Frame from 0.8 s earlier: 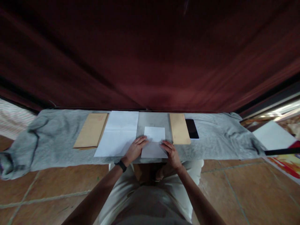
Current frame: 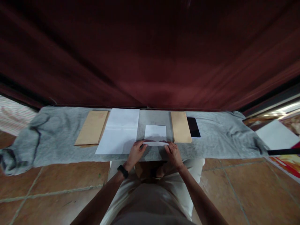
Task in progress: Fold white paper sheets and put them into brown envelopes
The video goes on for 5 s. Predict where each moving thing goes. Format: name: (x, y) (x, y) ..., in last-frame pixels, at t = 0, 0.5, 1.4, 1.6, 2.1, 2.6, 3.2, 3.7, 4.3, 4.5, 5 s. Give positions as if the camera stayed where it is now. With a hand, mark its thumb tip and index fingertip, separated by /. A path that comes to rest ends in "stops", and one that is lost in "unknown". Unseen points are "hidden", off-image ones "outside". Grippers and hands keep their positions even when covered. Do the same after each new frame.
left hand: (147, 145)/(147, 143) (146, 140)/(145, 136) (146, 136)/(145, 131) (147, 136)/(146, 131) (147, 132)/(147, 129) (147, 131)/(147, 128) (147, 131)/(147, 127) (147, 131)/(147, 127) (147, 131)/(147, 127) (151, 133)/(151, 130) (160, 145)/(158, 135)
right hand: (165, 147)/(163, 146) (166, 141)/(165, 142) (165, 137)/(166, 136) (165, 136)/(167, 135) (165, 132)/(167, 132) (166, 132)/(168, 131) (159, 138)/(159, 131) stops

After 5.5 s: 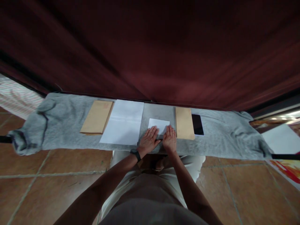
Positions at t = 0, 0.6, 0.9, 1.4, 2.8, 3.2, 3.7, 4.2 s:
left hand: (160, 141)/(159, 130) (158, 141)/(159, 131) (159, 140)/(159, 131) (159, 141)/(159, 131) (159, 136)/(160, 126) (156, 134)/(155, 126) (155, 133)/(156, 125) (158, 129)/(159, 122)
right hand: (166, 134)/(168, 126) (157, 134)/(157, 127) (159, 136)/(160, 128) (161, 138)/(162, 130) (162, 139)/(165, 131) (162, 134)/(164, 127) (160, 129)/(162, 122) (161, 129)/(162, 122)

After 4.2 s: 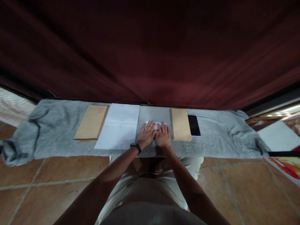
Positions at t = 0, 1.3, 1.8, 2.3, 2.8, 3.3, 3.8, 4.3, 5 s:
left hand: (155, 132)/(155, 124) (152, 142)/(152, 133) (156, 146)/(155, 136) (157, 147)/(156, 136) (157, 147)/(157, 136) (157, 147)/(156, 137) (148, 133)/(147, 128) (148, 131)/(146, 127) (152, 132)/(150, 126)
right hand: (157, 132)/(158, 125) (160, 134)/(162, 126) (157, 137)/(157, 130) (158, 144)/(161, 134) (161, 144)/(163, 136) (159, 144)/(162, 135) (159, 143)/(162, 135) (159, 142)/(161, 133) (160, 133)/(157, 133)

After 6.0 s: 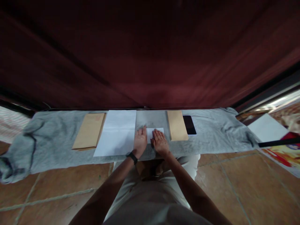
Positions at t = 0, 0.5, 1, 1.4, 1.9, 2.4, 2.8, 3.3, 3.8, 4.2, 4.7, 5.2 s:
left hand: (146, 135)/(146, 126) (153, 140)/(150, 131) (149, 140)/(147, 131) (148, 140)/(147, 131) (149, 142)/(149, 134) (151, 153)/(150, 143) (153, 153)/(152, 143) (151, 154)/(150, 143) (151, 151)/(151, 142) (153, 146)/(154, 137) (153, 142)/(154, 133) (149, 153)/(148, 144)
right hand: (153, 140)/(153, 132) (155, 140)/(154, 132) (158, 140)/(160, 132) (149, 140)/(149, 133) (154, 139)/(155, 131) (154, 139)/(155, 131) (154, 141)/(154, 134) (163, 152)/(160, 143) (155, 150)/(153, 141) (156, 149)/(154, 140) (155, 149)/(154, 140) (149, 148)/(147, 142)

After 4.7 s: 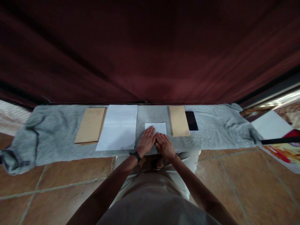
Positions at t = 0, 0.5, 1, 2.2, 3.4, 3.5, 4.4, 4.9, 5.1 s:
left hand: (154, 137)/(155, 129) (151, 148)/(149, 139) (152, 148)/(150, 139) (155, 145)/(155, 136) (155, 145)/(156, 135) (155, 146)/(155, 136) (156, 141)/(155, 132) (153, 139)/(152, 129) (154, 136)/(154, 128)
right hand: (157, 144)/(155, 136) (151, 144)/(148, 137) (147, 138)/(145, 132) (156, 134)/(155, 127) (156, 144)/(155, 135) (157, 145)/(156, 136) (158, 140)/(158, 132) (159, 138)/(159, 130) (157, 135)/(156, 129)

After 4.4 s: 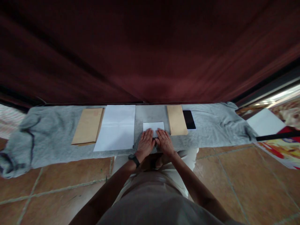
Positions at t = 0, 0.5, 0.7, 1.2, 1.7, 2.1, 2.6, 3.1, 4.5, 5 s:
folded white paper sheet: (154, 130) (153, 130) (153, 130) (153, 130) (153, 129) (154, 123) (152, 128) stops
left hand: (154, 141)/(153, 132) (151, 138)/(150, 129) (153, 135)/(153, 127) (154, 138)/(153, 130) (154, 135)/(157, 130) (151, 126)/(154, 127) (147, 129)/(145, 127) (145, 135)/(141, 127) (154, 145)/(151, 134) (154, 147)/(151, 134)
right hand: (156, 140)/(156, 132) (157, 138)/(158, 130) (155, 135)/(154, 128) (159, 134)/(160, 126) (162, 133)/(163, 126) (163, 131)/(163, 127) (161, 132)/(162, 128) (162, 128)/(162, 120) (153, 141)/(150, 134) (157, 143)/(156, 134)

